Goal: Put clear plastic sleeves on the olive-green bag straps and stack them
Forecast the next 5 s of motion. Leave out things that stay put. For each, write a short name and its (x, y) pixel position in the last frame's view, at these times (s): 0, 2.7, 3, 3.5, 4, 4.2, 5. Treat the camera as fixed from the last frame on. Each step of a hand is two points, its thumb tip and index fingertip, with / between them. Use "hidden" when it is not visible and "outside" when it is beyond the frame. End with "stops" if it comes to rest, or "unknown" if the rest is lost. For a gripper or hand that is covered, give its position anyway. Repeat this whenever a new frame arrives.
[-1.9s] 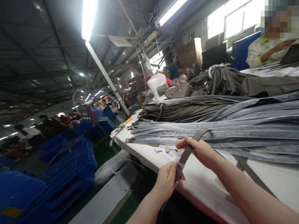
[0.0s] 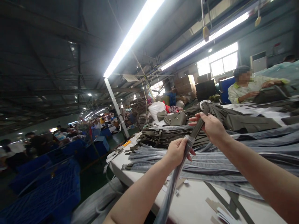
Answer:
olive-green strap pair: (186, 152) (195, 162) (193, 159) (189, 157) stops
clear plastic sleeve: (170, 193) (195, 162) (193, 159) (189, 157) stops
right hand: (197, 112)/(196, 116) (285, 126)/(297, 142) (282, 143)/(290, 148) outside outside outside outside

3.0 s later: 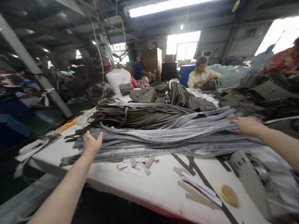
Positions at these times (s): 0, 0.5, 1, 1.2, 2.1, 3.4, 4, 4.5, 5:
clear plastic sleeve: hidden hidden hidden hidden (268, 154) (272, 152) (196, 137) (140, 185) outside
left hand: (108, 133)/(95, 130) (175, 173)/(168, 157) (175, 173)/(170, 159) (174, 173)/(169, 160) (172, 173)/(167, 165) (269, 144)/(269, 157) (189, 107)/(187, 116) unknown
right hand: (228, 120)/(232, 123) (241, 198)/(233, 184) (280, 183)/(271, 175) (293, 168)/(291, 164) (261, 158)/(261, 157) (270, 155)/(268, 157) (267, 156)/(262, 155) unknown

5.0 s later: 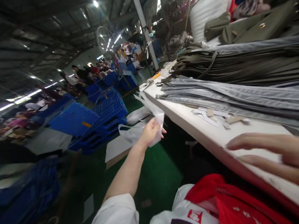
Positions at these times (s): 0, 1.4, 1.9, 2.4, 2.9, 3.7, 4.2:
clear plastic sleeve: (152, 128) (222, 179) (223, 179) (211, 155) (221, 164) (213, 162) (208, 171)
left hand: (161, 122)/(161, 120) (225, 208)/(219, 206) (223, 167)/(230, 177) (193, 153)/(202, 158) (202, 167)/(209, 157) (212, 168)/(208, 157) (197, 153)/(202, 155)

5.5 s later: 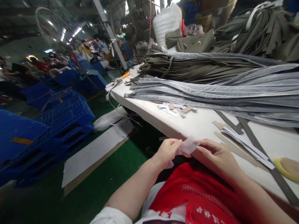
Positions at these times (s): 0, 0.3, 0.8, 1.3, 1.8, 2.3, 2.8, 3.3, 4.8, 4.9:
clear plastic sleeve: (187, 146) (186, 147) (184, 155) (186, 156) (191, 156) (189, 158) (181, 146) (193, 133) (183, 116) (183, 116)
olive-green strap pair: hidden hidden hidden hidden hidden hidden hidden hidden (197, 60) (205, 45)
left hand: (187, 139)/(189, 151) (183, 139)/(185, 152) (184, 142)/(185, 144) (191, 160)/(192, 156) (190, 150)/(189, 142) (182, 158)/(195, 164) (177, 149)/(186, 146) (198, 136)/(198, 147) unknown
right hand: (197, 148)/(194, 149) (191, 155)/(189, 153) (194, 159)/(183, 150) (192, 154)/(195, 159) (195, 144)/(197, 149) (189, 147)/(192, 150) (187, 152)/(185, 154) (194, 135)/(199, 138) (215, 48)/(212, 45) (228, 27)/(226, 21)

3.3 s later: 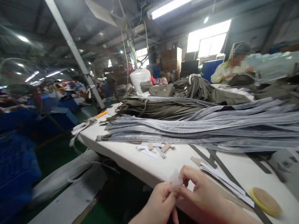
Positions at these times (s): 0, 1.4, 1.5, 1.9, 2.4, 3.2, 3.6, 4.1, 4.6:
clear plastic sleeve: (176, 182) (164, 157) (164, 156) (150, 155) (135, 165) (149, 193) (146, 204) (161, 222) outside
olive-green strap pair: hidden (165, 104) (168, 96) (173, 127) (214, 143) (212, 151) (208, 174) (214, 183) (214, 181)
right hand: (177, 186)/(183, 189) (175, 97)/(173, 95) (178, 88)/(176, 85) (174, 111)/(171, 112) (228, 109)/(215, 114) (193, 148)/(189, 144) (181, 189)/(173, 202) (197, 191)/(192, 199) (198, 188)/(197, 189)

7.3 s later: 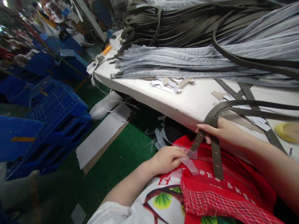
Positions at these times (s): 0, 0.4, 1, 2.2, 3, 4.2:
clear plastic sleeve: (189, 162) (193, 161) (193, 158) (169, 122) (185, 124) (180, 132)
olive-green strap pair: (222, 107) (230, 107) (231, 107) (252, 98) (249, 106) (219, 112)
left hand: (185, 160)/(191, 163) (190, 156)/(196, 157) (187, 153)/(196, 153) (176, 117)/(179, 127) (188, 128)/(189, 136) (180, 130)/(182, 137)
right hand: (196, 126)/(202, 138) (203, 124)/(202, 134) (203, 124)/(203, 135) (228, 101)/(203, 117) (261, 93)/(220, 107) (190, 118)/(188, 133)

